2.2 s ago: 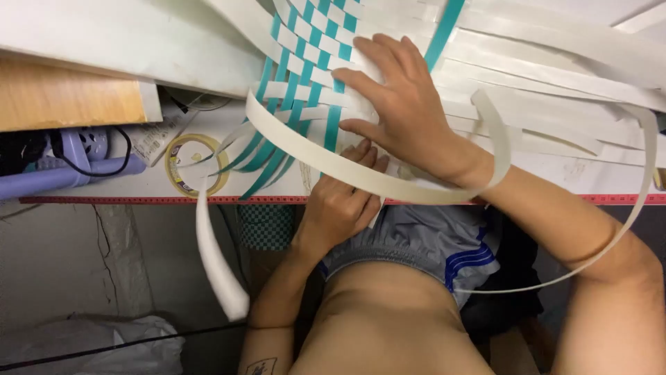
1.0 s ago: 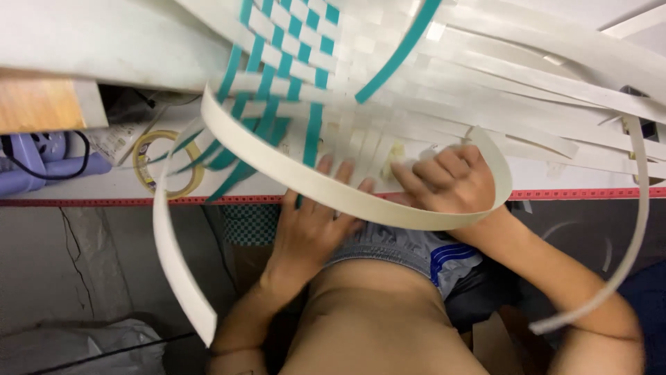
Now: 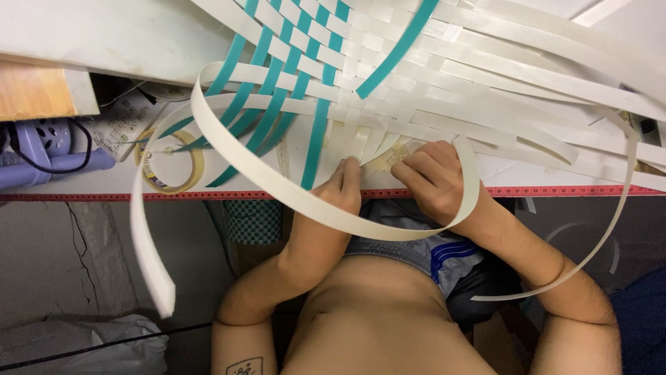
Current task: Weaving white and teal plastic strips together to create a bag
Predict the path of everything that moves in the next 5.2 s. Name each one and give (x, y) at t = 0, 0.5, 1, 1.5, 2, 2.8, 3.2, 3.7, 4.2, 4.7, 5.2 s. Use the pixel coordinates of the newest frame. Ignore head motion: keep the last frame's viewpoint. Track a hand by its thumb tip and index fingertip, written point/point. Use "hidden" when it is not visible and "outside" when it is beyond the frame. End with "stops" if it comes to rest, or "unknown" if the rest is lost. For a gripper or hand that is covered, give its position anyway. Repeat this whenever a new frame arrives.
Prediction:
white and teal woven strip panel: (359, 73) (368, 75) (368, 75) (372, 77) (375, 73) (382, 76) (375, 74) (378, 80) (380, 77) (385, 80) (392, 88)
left hand: (349, 182)/(351, 163) (348, 186)/(351, 174) (340, 179)/(349, 171) (345, 177)/(352, 177) (371, 183)/(408, 165) (390, 182)/(393, 157) (387, 174)/(389, 152) (381, 176)/(379, 156) (392, 155)/(380, 150) (362, 160)/(374, 139) (357, 157)/(372, 132)
right hand: (400, 166)/(394, 168) (400, 173)/(406, 183) (394, 179)/(411, 178) (431, 176)/(438, 181) (416, 183)/(427, 183) (433, 183)/(442, 196) (396, 199)/(404, 209) (402, 209)/(409, 224) (396, 203)/(411, 223) (405, 205)/(413, 225) (399, 206)/(406, 230)

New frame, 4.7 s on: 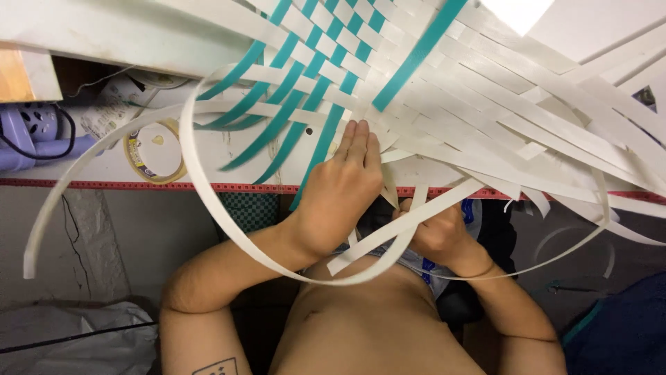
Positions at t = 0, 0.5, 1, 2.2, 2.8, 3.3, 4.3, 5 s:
white and teal woven strip panel: (383, 75) (389, 82) (385, 82) (400, 82) (391, 78) (390, 60) (392, 68) (392, 68)
left hand: (356, 156)/(369, 136) (350, 154)/(367, 128) (343, 161)/(361, 130) (377, 142)/(381, 118) (373, 128)/(382, 112) (353, 97)/(365, 77) (224, 318)/(233, 309) (241, 209)/(244, 223)
right hand: (399, 204)/(406, 225) (391, 206)/(398, 230) (392, 220)/(398, 226) (358, 249)/(383, 263) (366, 217)/(379, 229) (390, 198)/(401, 201) (340, 231)/(341, 214) (373, 236)/(369, 221)

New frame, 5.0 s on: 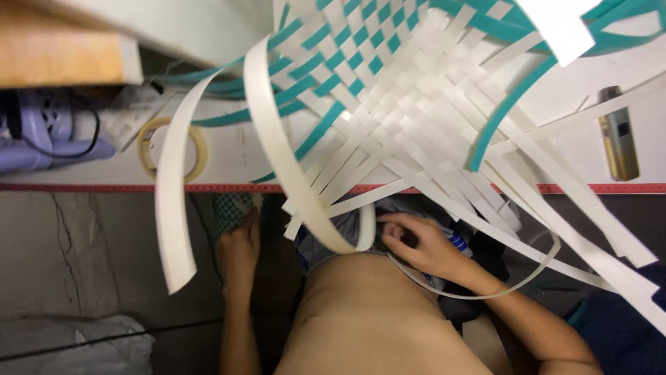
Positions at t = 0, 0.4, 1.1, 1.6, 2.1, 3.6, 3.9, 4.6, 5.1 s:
white and teal woven strip panel: (401, 83) (401, 83) (399, 83) (387, 74) (382, 82) (375, 84) stops
left hand: (252, 213)/(255, 227) (241, 209)/(247, 205) (287, 181)/(299, 190) (303, 155)/(292, 145) (330, 129)/(324, 112) (338, 114)/(337, 111) (333, 109)/(335, 107) (332, 129)/(327, 118) (284, 94)/(267, 72)
right hand: (385, 238)/(380, 224) (392, 211)/(387, 191) (415, 179)/(398, 150) (394, 125)/(399, 71) (395, 123)/(394, 71) (403, 129)/(394, 81) (396, 154)/(388, 83) (391, 162)/(384, 78) (393, 164)/(384, 79)

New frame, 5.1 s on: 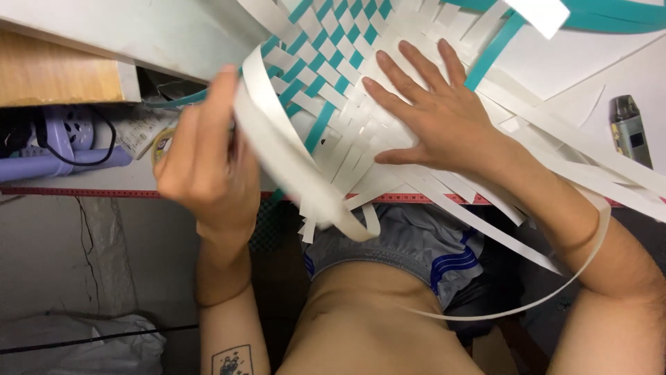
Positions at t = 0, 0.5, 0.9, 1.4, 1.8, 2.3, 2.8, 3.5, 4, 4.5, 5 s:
white and teal woven strip panel: (369, 83) (377, 84) (378, 78) (374, 71) (375, 69) (376, 77) (376, 75) (374, 73) (375, 70) (340, 69) (321, 77)
left hand: (235, 93)/(219, 73) (248, 25)/(246, 10) (281, 3)/outside outside (321, 139)/(313, 139) (324, 130)/(340, 106) (330, 133)/(342, 105) (329, 124)/(343, 100) (337, 126)/(344, 99) (304, 132)/(313, 112) (307, 135)/(315, 114)
right hand: (379, 164)/(364, 80) (403, 148)/(373, 73) (383, 158)/(371, 85) (382, 142)/(343, 123) (378, 147)/(350, 117) (382, 149)/(350, 118) (373, 113)/(375, 65) (378, 92)/(384, 54) (374, 89)/(387, 55) (336, 94)/(336, 51) (324, 92)/(325, 55)

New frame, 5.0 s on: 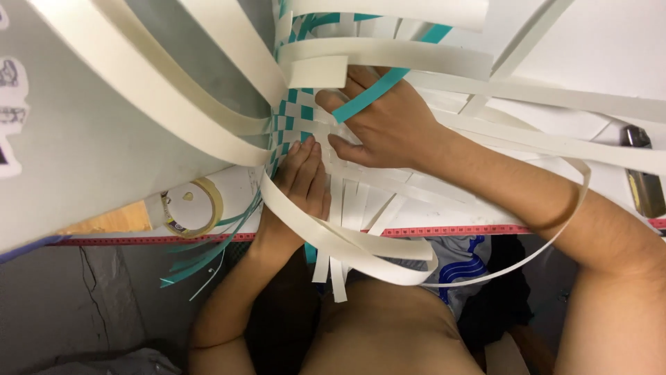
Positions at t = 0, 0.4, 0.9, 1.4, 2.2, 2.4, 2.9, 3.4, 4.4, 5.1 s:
white and teal woven strip panel: (328, 120) (325, 127) (330, 120) (321, 119) (319, 125) (326, 126) (335, 125) (343, 119) (346, 119) (356, 115)
left hand: (317, 178)/(324, 155) (317, 177)/(323, 159) (322, 190)/(322, 167) (291, 217)/(293, 208) (294, 188)/(294, 204) (294, 182)/(296, 197) (303, 192)/(305, 197) (321, 207)/(331, 189) (329, 195)/(330, 188) (337, 194)/(330, 195)
right hand: (332, 134)/(332, 100) (334, 125)/(336, 126) (331, 158)/(296, 158) (332, 163)/(306, 154) (325, 165)/(326, 160) (329, 172)/(317, 165) (329, 172)/(313, 158) (334, 160)/(320, 156) (330, 169)/(321, 162) (355, 184)/(356, 178)

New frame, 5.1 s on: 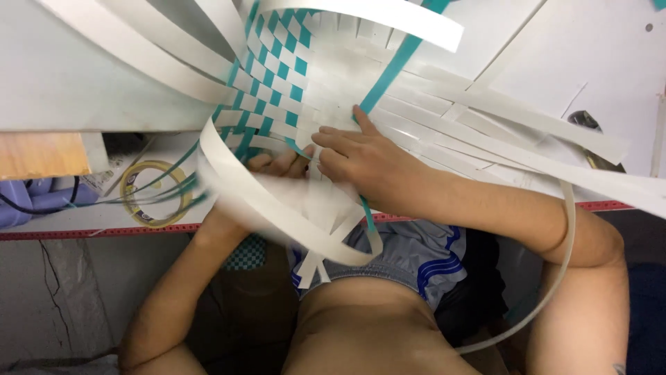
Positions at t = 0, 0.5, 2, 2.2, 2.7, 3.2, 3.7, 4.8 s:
white and teal woven strip panel: (328, 99) (325, 97) (329, 96) (330, 98) (339, 109) (340, 104) (340, 107) (331, 109)
left hand: (310, 178)/(303, 180) (297, 177)/(307, 164) (299, 188)/(300, 177) (300, 188)/(292, 185) (315, 200)/(289, 212) (297, 205)/(300, 206) (313, 224)/(310, 222) (292, 216)/(298, 228)
right hand: (328, 168)/(329, 163) (357, 169)/(362, 165) (386, 159)/(378, 154) (378, 164)/(373, 158) (363, 213)/(338, 191) (349, 185)/(337, 177) (348, 182)/(326, 172) (327, 219)/(298, 200)

